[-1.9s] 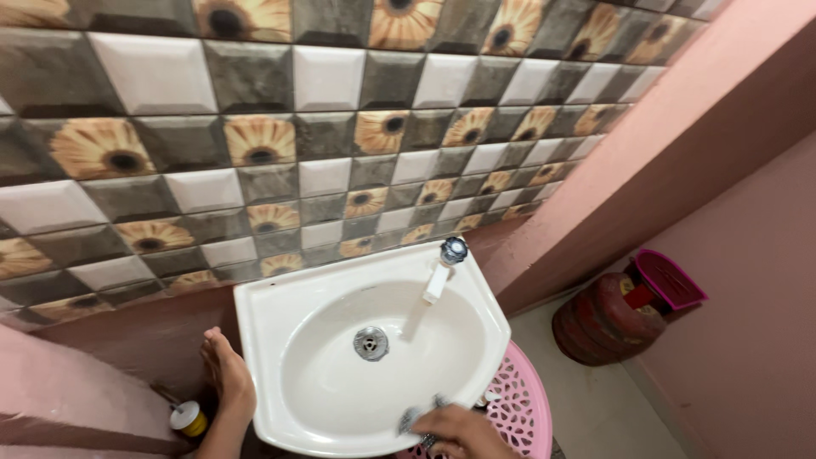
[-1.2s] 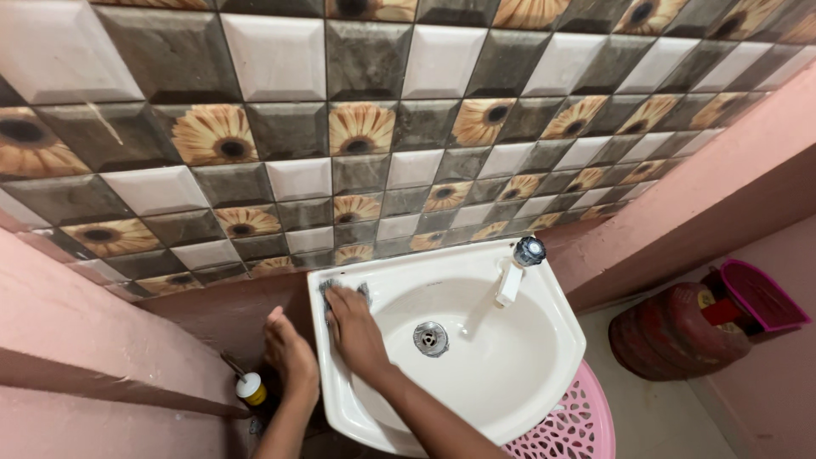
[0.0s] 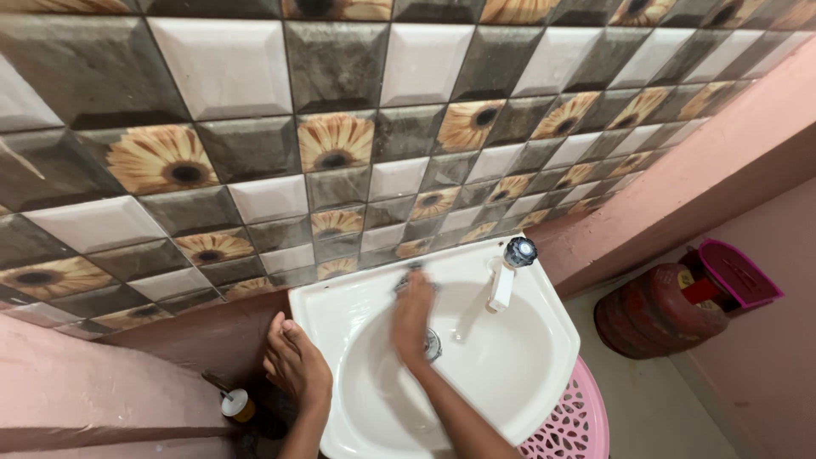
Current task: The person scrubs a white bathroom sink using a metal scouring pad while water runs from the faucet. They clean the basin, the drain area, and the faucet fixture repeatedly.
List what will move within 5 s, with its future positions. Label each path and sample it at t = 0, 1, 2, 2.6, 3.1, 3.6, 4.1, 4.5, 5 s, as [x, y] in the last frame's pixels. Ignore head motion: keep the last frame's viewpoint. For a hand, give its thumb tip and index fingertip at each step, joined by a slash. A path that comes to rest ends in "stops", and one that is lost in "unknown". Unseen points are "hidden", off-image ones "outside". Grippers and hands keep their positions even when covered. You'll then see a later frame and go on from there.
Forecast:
metal scouring pad: [413, 279] [403, 278] [383, 419] [438, 298] [410, 303] [380, 423] [440, 325] [428, 423] [366, 380]
left hand: [288, 322]/[281, 316] [281, 324]/[276, 317] [270, 329]/[269, 322] [282, 322]/[268, 320] stops
right hand: [405, 291]/[410, 272] [383, 291]/[403, 270] [394, 432]/[390, 415] [435, 293]/[448, 294] [399, 305]/[413, 295] [392, 440]/[377, 425] [442, 342]/[432, 333] [450, 429]/[426, 423] [367, 408]/[355, 377]

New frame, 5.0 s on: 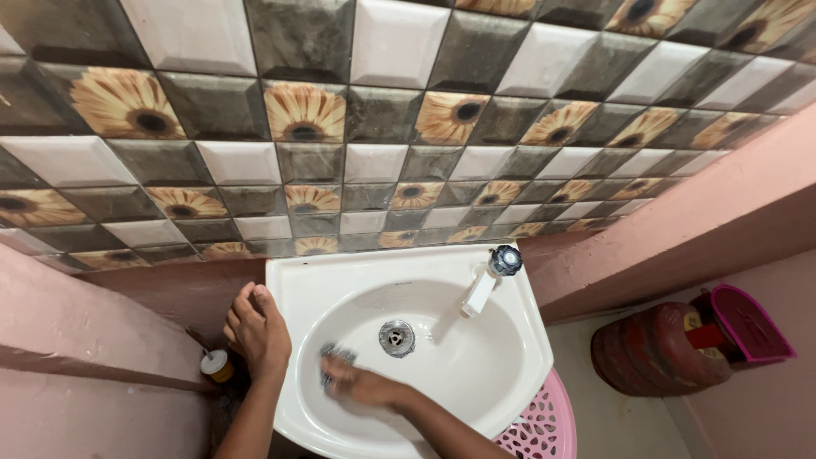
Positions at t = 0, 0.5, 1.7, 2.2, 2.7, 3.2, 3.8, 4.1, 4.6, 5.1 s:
metal scouring pad: [335, 363] [426, 361] [464, 339] [322, 381] [453, 314] [456, 307] [334, 405] [354, 342] [453, 386] [360, 336]
right hand: [330, 390]/[326, 358] [428, 394]/[418, 367] [464, 352]/[460, 344] [326, 394]/[316, 378] [454, 329]/[449, 321] [486, 331]/[464, 314] [348, 416]/[336, 406] [360, 358]/[347, 353] [462, 402]/[449, 397] [360, 341]/[356, 328]

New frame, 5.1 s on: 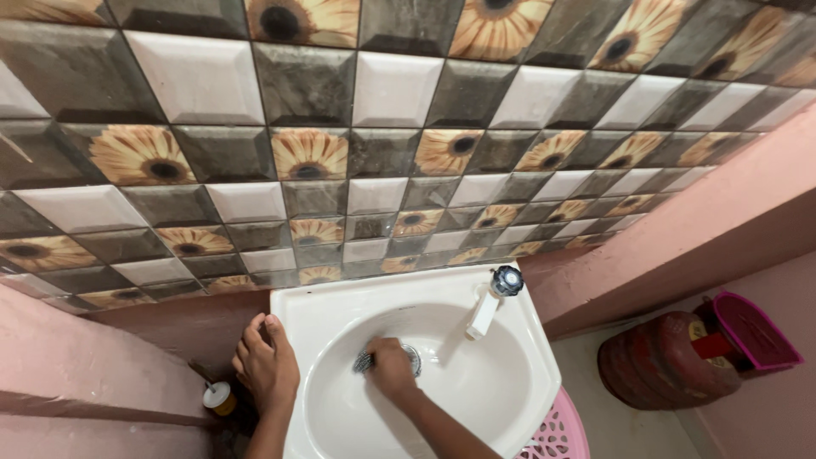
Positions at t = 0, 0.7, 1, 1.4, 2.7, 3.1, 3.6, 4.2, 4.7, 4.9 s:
metal scouring pad: [367, 361] [455, 359] [364, 439] [455, 412] [336, 347] [308, 311] [465, 285] [455, 288] [333, 315] [373, 301]
left hand: [273, 317]/[262, 319] [275, 319]/[263, 320] [276, 319]/[265, 321] [278, 320]/[266, 323] [261, 319]/[257, 315] [261, 321]/[256, 317] [268, 320]/[263, 318] [266, 320]/[265, 321] [253, 327]/[263, 322] [244, 331]/[263, 320]
right hand: [367, 365]/[362, 352] [455, 375]/[455, 374] [377, 449]/[371, 442] [460, 420]/[452, 412] [340, 368]/[331, 343] [303, 328]/[300, 304] [445, 280]/[474, 275] [434, 284]/[465, 273] [330, 329]/[321, 304] [366, 309]/[370, 290]

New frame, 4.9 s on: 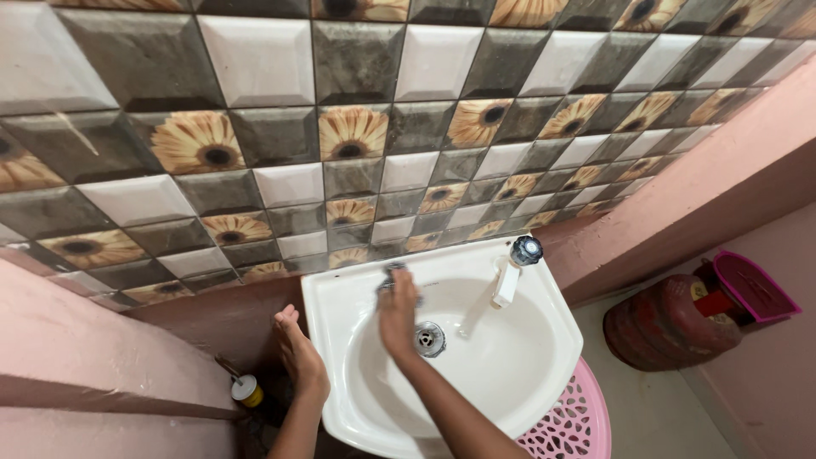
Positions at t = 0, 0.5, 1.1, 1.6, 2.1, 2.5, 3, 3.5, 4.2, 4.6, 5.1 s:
metal scouring pad: [395, 282] [329, 346] [526, 388] [357, 357] [379, 323] [389, 410] [372, 397] [402, 416] [497, 366] [492, 359] [375, 401]
left hand: [277, 317]/[290, 306] [237, 344]/[252, 332] [294, 319]/[269, 319] stops
right hand: [389, 290]/[391, 271] [324, 367]/[321, 333] [530, 402]/[507, 386] [353, 357]/[368, 342] [381, 325]/[399, 305] [403, 416]/[379, 406] [384, 409]/[367, 385] [421, 424]/[392, 412] [487, 391]/[472, 382] [501, 375]/[483, 370] [380, 402]/[361, 390]

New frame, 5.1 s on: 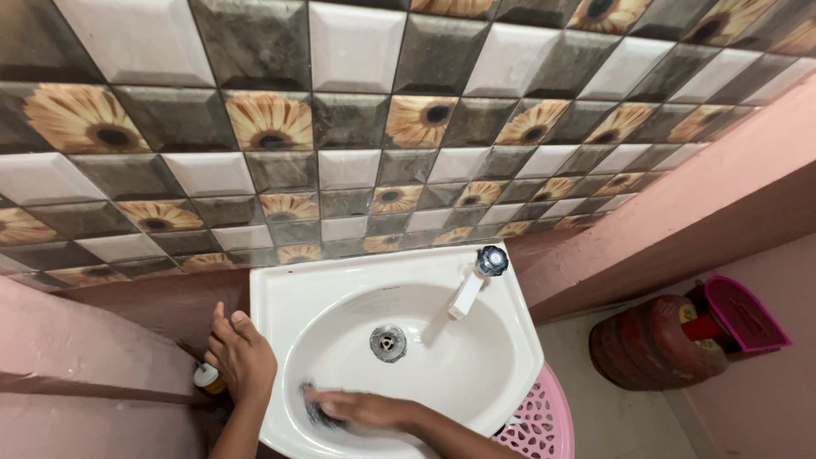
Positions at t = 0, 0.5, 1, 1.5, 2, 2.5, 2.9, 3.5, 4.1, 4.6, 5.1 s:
metal scouring pad: [321, 405] [446, 315] [419, 290] [496, 294] [501, 288] [501, 291] [484, 393] [410, 435] [291, 326] [402, 277] [436, 265]
left hand: [237, 312]/[218, 307] [238, 313]/[223, 307] [239, 311]/[224, 306] [241, 311]/[224, 306] [236, 311]/[217, 307] [236, 313]/[214, 310] [227, 313]/[209, 310] [211, 316]/[220, 322] [201, 318]/[221, 310] [248, 312]/[242, 310] [249, 311]/[246, 307]
right hand: [324, 407]/[310, 393] [462, 336]/[439, 320] [438, 309]/[409, 296] [502, 307]/[491, 285] [500, 295]/[496, 281] [500, 306]/[495, 285] [493, 412]/[478, 388] [417, 453]/[406, 430] [289, 341]/[285, 307] [396, 289]/[403, 267] [409, 259]/[449, 254]

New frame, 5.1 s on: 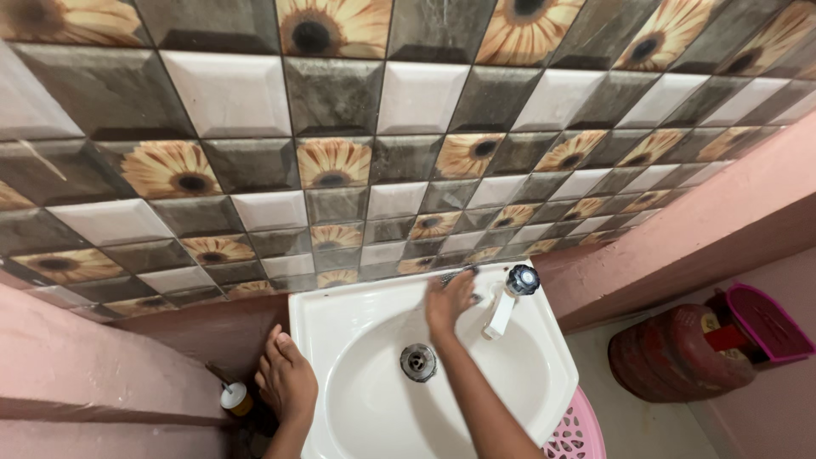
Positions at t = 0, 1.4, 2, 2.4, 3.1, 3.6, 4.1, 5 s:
metal scouring pad: [459, 283] [349, 315] [327, 314] [329, 394] [412, 329] [381, 334] [485, 342] [438, 350]
right hand: [432, 277]/[472, 272] [337, 328]/[342, 299] [328, 332]/[323, 302] [342, 416]/[321, 378] [424, 317]/[423, 315] [386, 332]/[391, 330] [482, 331]/[490, 335] [436, 365]/[421, 356]

